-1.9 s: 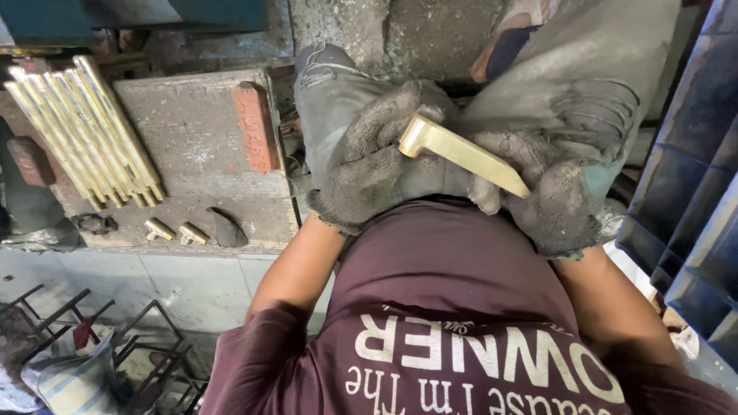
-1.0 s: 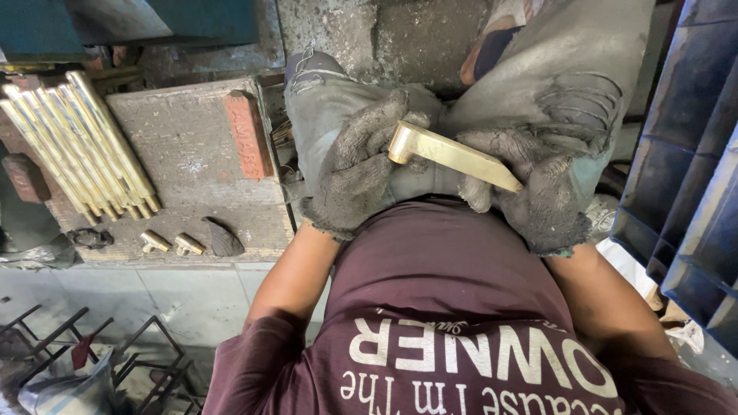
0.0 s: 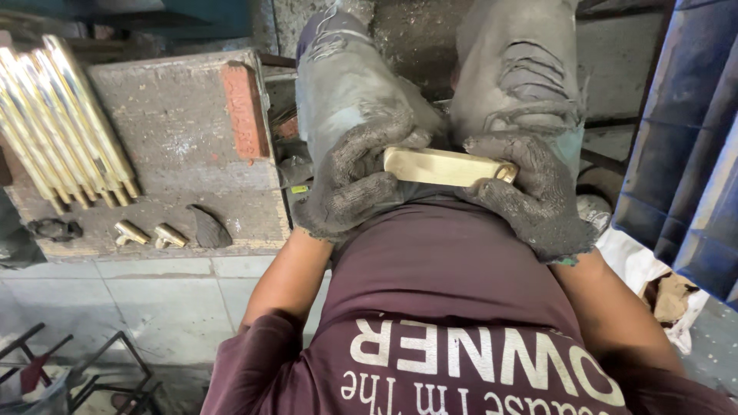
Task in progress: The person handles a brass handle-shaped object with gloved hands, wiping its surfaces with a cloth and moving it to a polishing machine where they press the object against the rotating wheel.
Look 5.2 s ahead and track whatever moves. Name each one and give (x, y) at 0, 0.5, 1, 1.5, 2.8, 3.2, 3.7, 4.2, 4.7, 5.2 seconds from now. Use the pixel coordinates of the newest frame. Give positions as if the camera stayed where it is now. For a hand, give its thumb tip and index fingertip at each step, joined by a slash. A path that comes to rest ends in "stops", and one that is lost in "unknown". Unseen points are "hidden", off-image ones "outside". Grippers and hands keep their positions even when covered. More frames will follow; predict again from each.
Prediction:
brass handle-shaped spout: (447, 168) (438, 166) (455, 152) (498, 148) (586, 63) (548, 79) (532, 81) (533, 86) (533, 85) (515, 106)
left hand: (394, 185)/(401, 123) (384, 181)/(387, 130) (420, 177)/(409, 114) (495, 162)/(493, 63) (356, 276)/(352, 250) (300, 188)/(273, 168) (410, 97)/(400, 45) (410, 93)/(391, 49) (404, 89)/(385, 50) (429, 116)/(413, 36)
right hand: (473, 189)/(477, 150) (464, 196)/(472, 146) (476, 172)/(482, 139) (481, 191)/(457, 149) (603, 92)/(518, 80) (552, 115)/(497, 97) (544, 103)/(489, 104) (524, 128)/(487, 107) (554, 128)/(488, 109) (586, 109)/(489, 135)

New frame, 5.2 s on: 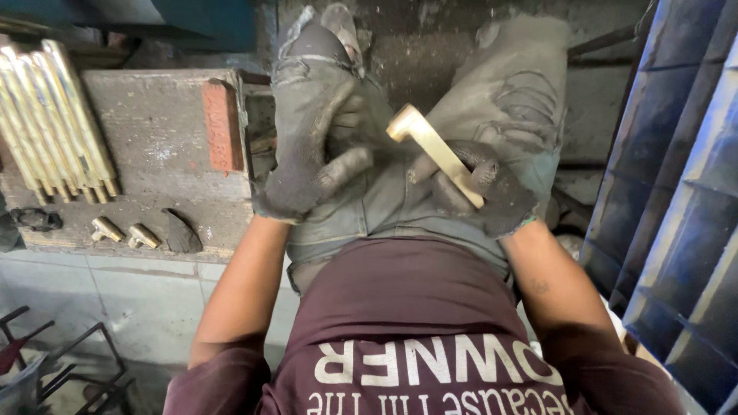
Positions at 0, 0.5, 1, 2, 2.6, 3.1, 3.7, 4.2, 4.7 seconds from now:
brass handle-shaped spout: (438, 153) (419, 141) (417, 148) outside outside outside outside (453, 2) (458, 114)
left hand: (364, 156)/(348, 87) (389, 181)/(375, 126) (376, 190)/(370, 126) outside outside outside outside (424, 17)/outside (408, 150)/(403, 84)
right hand: (488, 165)/(421, 175) (464, 143)/(443, 129) (449, 154)/(451, 121) outside outside outside outside outside (490, 115)/(514, 101)

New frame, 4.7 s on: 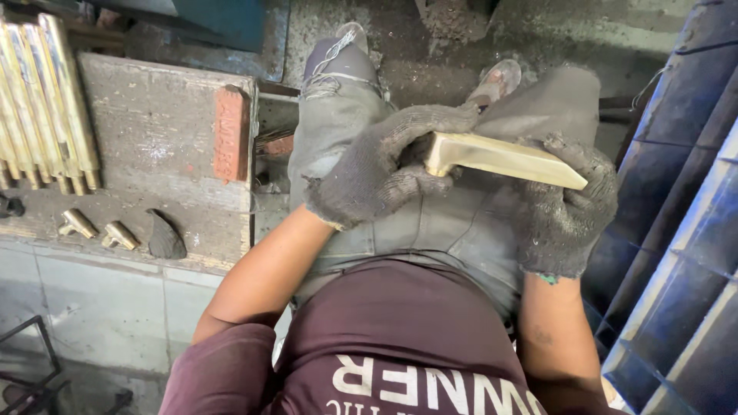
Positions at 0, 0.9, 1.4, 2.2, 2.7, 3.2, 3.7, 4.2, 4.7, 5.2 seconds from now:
brass handle-shaped spout: (505, 159) (487, 167) (485, 169) (482, 170) (482, 170) (476, 171) (473, 173) (470, 175) (469, 176) (480, 177)
left hand: (451, 189)/(464, 123) (433, 199)/(440, 127) (433, 203)/(439, 132) (431, 202)/(432, 135) (428, 197)/(434, 132) (421, 195)/(429, 133) (422, 198)/(421, 134) (422, 196)/(422, 137) (423, 200)/(421, 138) (425, 206)/(428, 145)
right hand: (534, 164)/(551, 152) (520, 176)/(540, 155) (519, 176)/(537, 157) (520, 179)/(532, 162) (516, 180)/(532, 162) (511, 184)/(527, 169) (513, 184)/(527, 160) (514, 190)/(519, 168) (508, 190)/(519, 167) (514, 184)/(525, 164)

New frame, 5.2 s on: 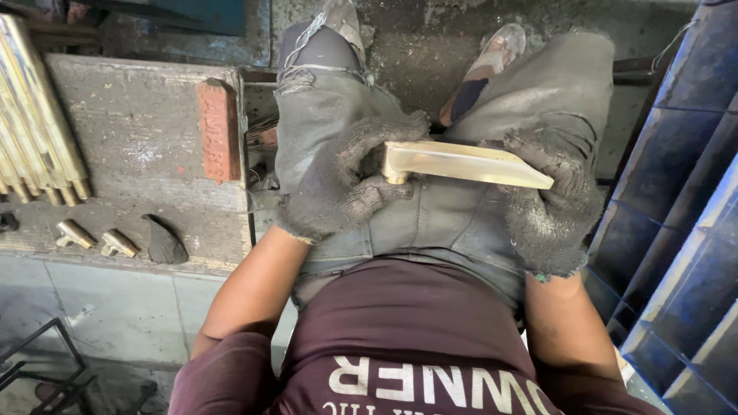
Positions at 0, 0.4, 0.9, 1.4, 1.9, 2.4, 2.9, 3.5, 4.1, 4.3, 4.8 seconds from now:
brass handle-shaped spout: (467, 163) (467, 164) (468, 163) (467, 162) (460, 157) (440, 23) outside outside (495, 49) (487, 104) (485, 124)
left hand: (410, 195)/(411, 131) (409, 196)/(415, 128) (410, 193)/(414, 127) (412, 195)/(413, 126) (404, 191)/(405, 123) (402, 56)/(398, 1) outside outside (443, 96)/(436, 26) (434, 147)/(426, 73) (430, 161)/(432, 91)
right hand: (503, 169)/(513, 147) (499, 167)/(516, 153) (502, 166)/(520, 150) (505, 162)/(519, 147) (497, 159)/(509, 141) (477, 29)/(472, 3) outside outside (543, 35)/(531, 18) (532, 109)/(532, 72) (529, 131)/(535, 102)

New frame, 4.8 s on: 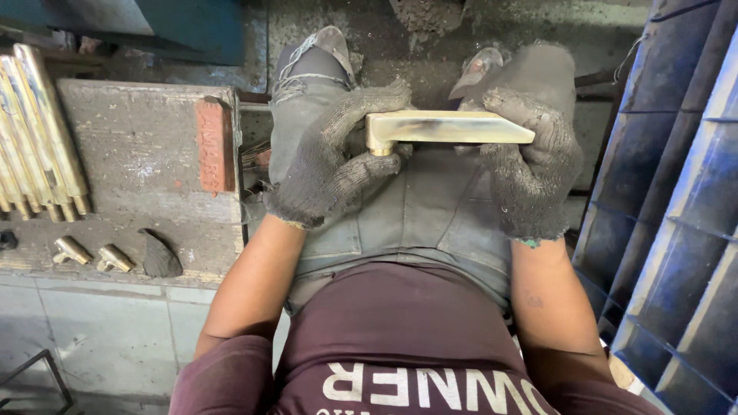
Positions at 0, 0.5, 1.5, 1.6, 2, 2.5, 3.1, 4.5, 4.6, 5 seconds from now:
brass handle-shaped spout: (449, 128) (443, 132) (440, 127) (439, 127) (437, 127) (437, 128) (476, 106) (436, 158) (437, 158) (462, 65)
left hand: (400, 165)/(397, 100) (392, 168)/(390, 100) (392, 162)/(386, 93) (391, 161)/(385, 92) (391, 163)/(387, 90) (393, 164)/(388, 92) (448, 202)/(441, 163) (370, 143)/(390, 109) (377, 142)/(390, 107) (413, 39)/(431, 35)
right hand: (488, 132)/(495, 107) (473, 137)/(489, 113) (473, 134)/(486, 112) (475, 133)/(486, 112) (470, 135)/(481, 111) (472, 140)/(475, 121) (446, 148)/(444, 104) (450, 184)/(481, 142) (453, 185)/(487, 141) (469, 90)/(491, 67)

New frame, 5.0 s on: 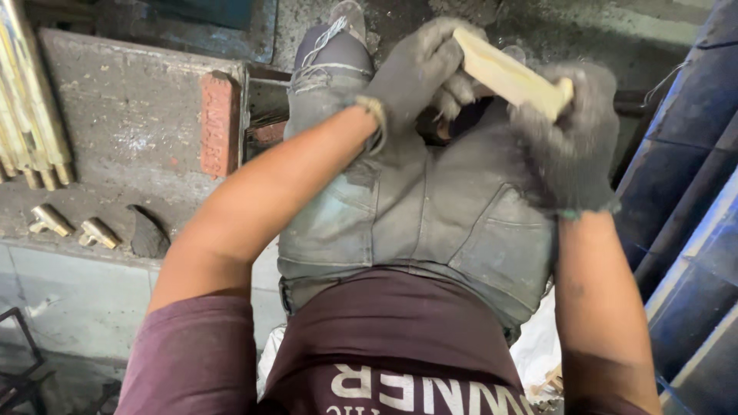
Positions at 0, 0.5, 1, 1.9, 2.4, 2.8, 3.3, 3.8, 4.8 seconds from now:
brass handle-shaped spout: (511, 76) (523, 22) (522, 23) (499, 20) (513, 117) (521, 168) (513, 165) (514, 159) (500, 150)
left hand: (463, 42)/(479, 39) outside/(481, 8) outside/(482, 12) outside/(454, 10) (468, 68)/(485, 46) (510, 104)/(535, 89) (507, 100)/(534, 85) (497, 98)/(524, 86) (497, 85)/(523, 69)
right hand: (516, 104)/(543, 83) (531, 34)/(545, 24) (531, 28)/(537, 22) (514, 26)/(517, 35) (511, 154)/(549, 125) (480, 218)/(526, 199) (468, 220)/(512, 202) (483, 209)/(527, 185) (459, 204)/(498, 181)

